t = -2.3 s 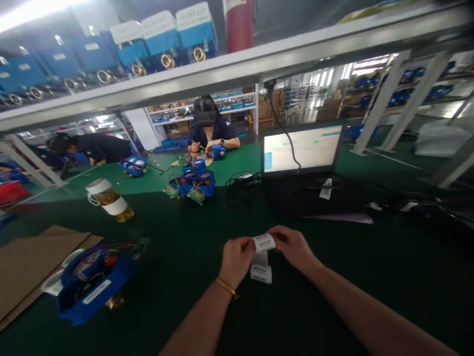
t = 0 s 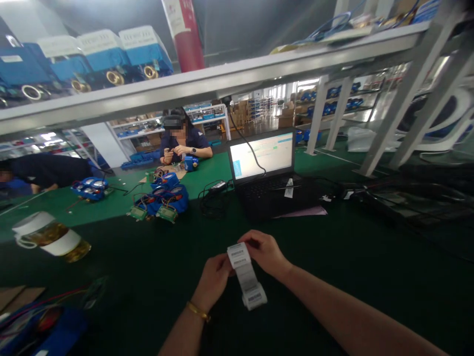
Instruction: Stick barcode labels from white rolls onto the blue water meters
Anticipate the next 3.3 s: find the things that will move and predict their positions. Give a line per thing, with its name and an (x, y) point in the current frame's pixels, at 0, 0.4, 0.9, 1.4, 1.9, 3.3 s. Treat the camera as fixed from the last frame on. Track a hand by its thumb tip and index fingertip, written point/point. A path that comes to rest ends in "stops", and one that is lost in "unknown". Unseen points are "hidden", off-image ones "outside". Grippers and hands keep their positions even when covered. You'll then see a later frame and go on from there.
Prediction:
left hand: (236, 256)/(242, 268) (235, 258)/(242, 264) (232, 258)/(239, 258) (233, 258)/(240, 261) (234, 259)/(234, 258) (223, 255)/(229, 257)
right hand: (243, 247)/(239, 247) (242, 246)/(239, 247) (240, 252)/(238, 253) (241, 249)/(238, 252) (244, 245)/(240, 246) (238, 252)/(238, 259)

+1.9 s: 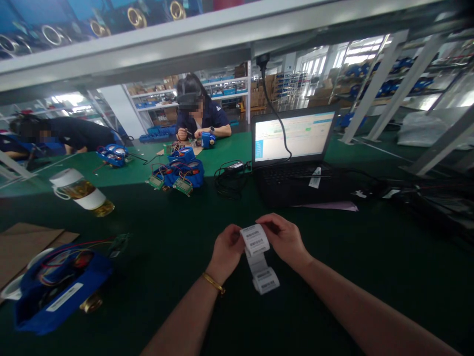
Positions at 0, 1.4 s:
white barcode label roll: (255, 242) (246, 237)
left hand: (248, 237)/(247, 236) (237, 232)/(243, 234)
right hand: (261, 226)/(257, 226) (256, 231)/(254, 238)

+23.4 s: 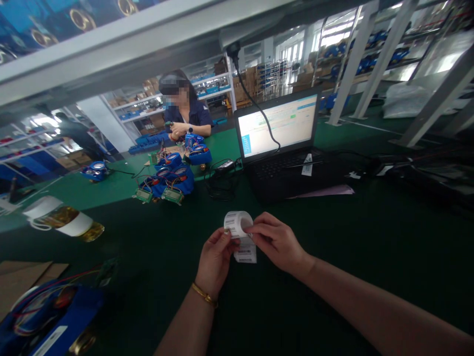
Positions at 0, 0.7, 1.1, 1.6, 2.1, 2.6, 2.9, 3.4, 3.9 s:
white barcode label roll: (238, 226) (238, 226) (238, 226) (237, 227) (242, 227) (243, 230) (244, 232) (240, 232) (246, 243)
left hand: (232, 231)/(232, 229) (230, 230)/(231, 232) (229, 231)/(231, 232) (229, 230)/(231, 233) (239, 238)/(241, 235) (239, 239)/(244, 235) (239, 239)/(246, 235) (237, 235)/(242, 233) (238, 239)/(243, 244)
right hand: (255, 233)/(245, 234) (257, 226)/(252, 229) (258, 226)/(253, 229) (257, 226)/(253, 230) (254, 230)/(249, 229) (253, 232)/(250, 234) (252, 231)/(250, 230) (253, 237)/(249, 240) (258, 229)/(244, 220)

